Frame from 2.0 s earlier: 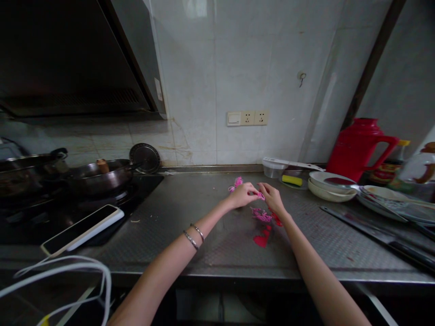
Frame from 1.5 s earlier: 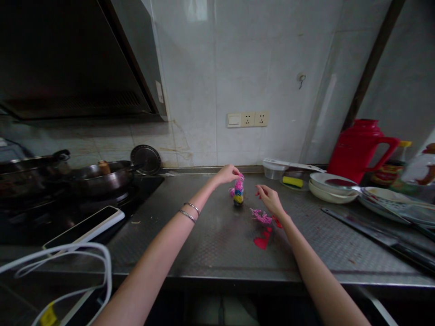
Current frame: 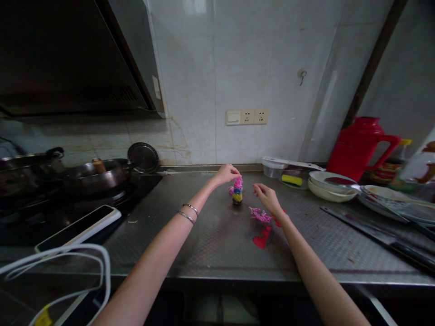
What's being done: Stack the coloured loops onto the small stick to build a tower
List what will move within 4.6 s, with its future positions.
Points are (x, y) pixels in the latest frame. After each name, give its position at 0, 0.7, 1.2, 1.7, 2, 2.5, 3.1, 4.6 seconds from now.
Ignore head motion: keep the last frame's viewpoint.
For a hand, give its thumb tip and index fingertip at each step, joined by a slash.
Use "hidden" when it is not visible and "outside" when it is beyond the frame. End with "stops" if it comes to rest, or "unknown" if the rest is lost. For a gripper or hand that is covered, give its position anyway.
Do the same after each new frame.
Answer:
left hand: (242, 176)/(241, 177) (241, 193)/(238, 182) (240, 196)/(240, 191) (240, 197)/(240, 191) (240, 197)/(240, 191) (239, 197)/(240, 191) (240, 198)/(240, 193) (236, 214)/(234, 210)
right hand: (256, 187)/(252, 187) (245, 176)/(239, 180) (232, 174)/(234, 176) (228, 172)/(234, 180) (235, 167)/(238, 177) (235, 179)/(237, 181) (239, 176)/(240, 177) (256, 215)/(250, 211)

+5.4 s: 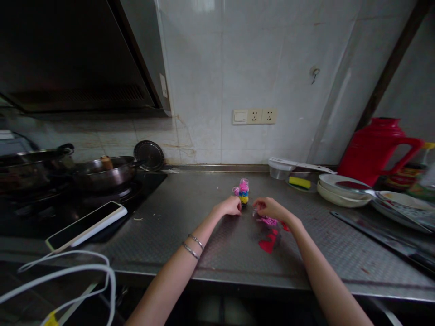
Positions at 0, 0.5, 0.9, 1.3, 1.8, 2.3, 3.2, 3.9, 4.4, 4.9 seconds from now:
bunch of pink loops: (260, 217) (259, 218) (260, 218) (259, 218) (256, 210) (255, 199) (244, 180) hidden hidden hidden
left hand: (240, 215)/(241, 214) (238, 213)/(242, 214) (243, 180)/(245, 179) (247, 180)/(249, 180) (230, 180)/(232, 176) (218, 196)/(221, 192) (219, 196)/(222, 196) stops
right hand: (261, 212)/(254, 209) (260, 213)/(254, 213) (258, 214)/(254, 214) (257, 213)/(253, 214) (257, 209)/(253, 210) (255, 198)/(252, 197) (247, 178)/(242, 177) (271, 206)/(265, 206) (280, 223)/(269, 216) (274, 220)/(270, 219)

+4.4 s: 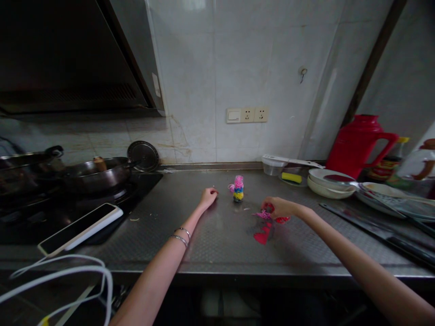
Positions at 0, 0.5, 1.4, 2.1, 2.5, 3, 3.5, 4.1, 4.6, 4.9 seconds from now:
bunch of pink loops: (265, 214) (264, 212) (257, 187) (240, 177) (238, 177) (238, 178) hidden hidden hidden hidden
left hand: (215, 194)/(219, 194) (215, 194)/(219, 194) (215, 194)/(219, 194) (215, 194)/(219, 194) (215, 194)/(219, 194) (215, 194)/(219, 194) (216, 192)/(219, 192) (247, 210)/(245, 211) (256, 211)/(255, 212) (264, 218)/(261, 217)
right hand: (273, 216)/(263, 210) (268, 214)/(264, 213) (259, 190)/(258, 190) (244, 177)/(242, 178) (241, 177)/(239, 179) (240, 176)/(237, 176) (252, 181)/(248, 180) (261, 190)/(256, 188) stops

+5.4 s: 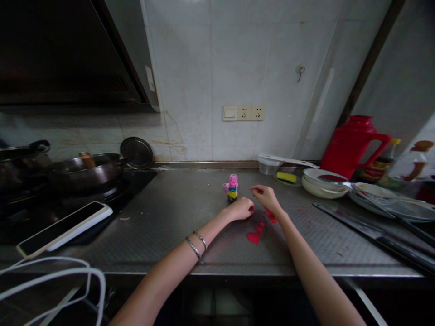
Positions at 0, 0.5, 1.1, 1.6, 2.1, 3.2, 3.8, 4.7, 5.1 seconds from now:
small clear holder with stacked coloured loops: (232, 189) (232, 189) (232, 189) (232, 189) (232, 189) (220, 182) (222, 186) (228, 190) (227, 190)
bunch of pink loops: (252, 210) (257, 194) (235, 173) (235, 178) hidden hidden hidden hidden hidden
left hand: (251, 212)/(253, 214) (255, 199)/(256, 198) (236, 173)/(233, 168) (237, 176)/(237, 175) (233, 171)/(231, 171) (226, 184)/(224, 180) (229, 187)/(227, 184) (233, 192)/(232, 187) (233, 192)/(232, 187)
right hand: (255, 192)/(250, 190) (254, 192)/(250, 191) (254, 192)/(249, 191) (254, 192)/(249, 191) (253, 192)/(249, 190) (234, 194)/(230, 192) (233, 195)/(229, 195) (247, 213)/(240, 205) (249, 217)/(240, 210)

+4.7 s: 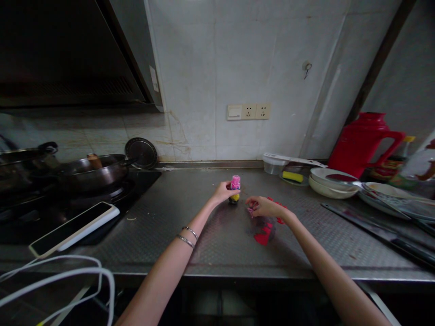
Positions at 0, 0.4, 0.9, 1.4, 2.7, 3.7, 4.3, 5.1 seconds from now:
few pale pink loops: (251, 213) (251, 214) (250, 216) (251, 215) (233, 179) hidden hidden hidden
right hand: (254, 214)/(246, 205) (257, 217)/(247, 210) (253, 215)/(251, 217) (253, 214)/(250, 216) (236, 178)/(233, 178) (227, 175)/(231, 183) (238, 166)/(236, 178) (276, 198)/(276, 199)

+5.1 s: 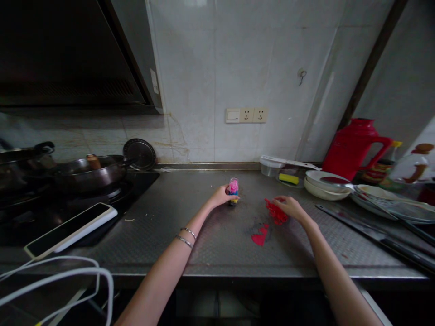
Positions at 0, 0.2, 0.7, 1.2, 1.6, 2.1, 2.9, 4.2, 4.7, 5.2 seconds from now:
small bunch of red loops: (276, 213) (276, 213) (276, 213) (276, 213) (281, 214) (280, 210) (239, 170) (236, 179) stops
left hand: (239, 198)/(235, 191) (235, 196)/(232, 186) (222, 174)/(221, 175) (284, 224)/(278, 214) (281, 220)/(278, 219) (279, 210)/(280, 212) (240, 170)/(242, 171) (238, 178)/(238, 178) (238, 177)/(239, 177) (225, 181)/(227, 182)
right hand: (273, 199)/(273, 200) (275, 193)/(271, 196) (281, 194)/(275, 196) (285, 193)/(279, 196) (285, 194)/(279, 197) (284, 194)/(279, 197) (283, 194)/(278, 198) (282, 195)/(277, 199) (281, 195)/(277, 199) (271, 206)/(270, 201)

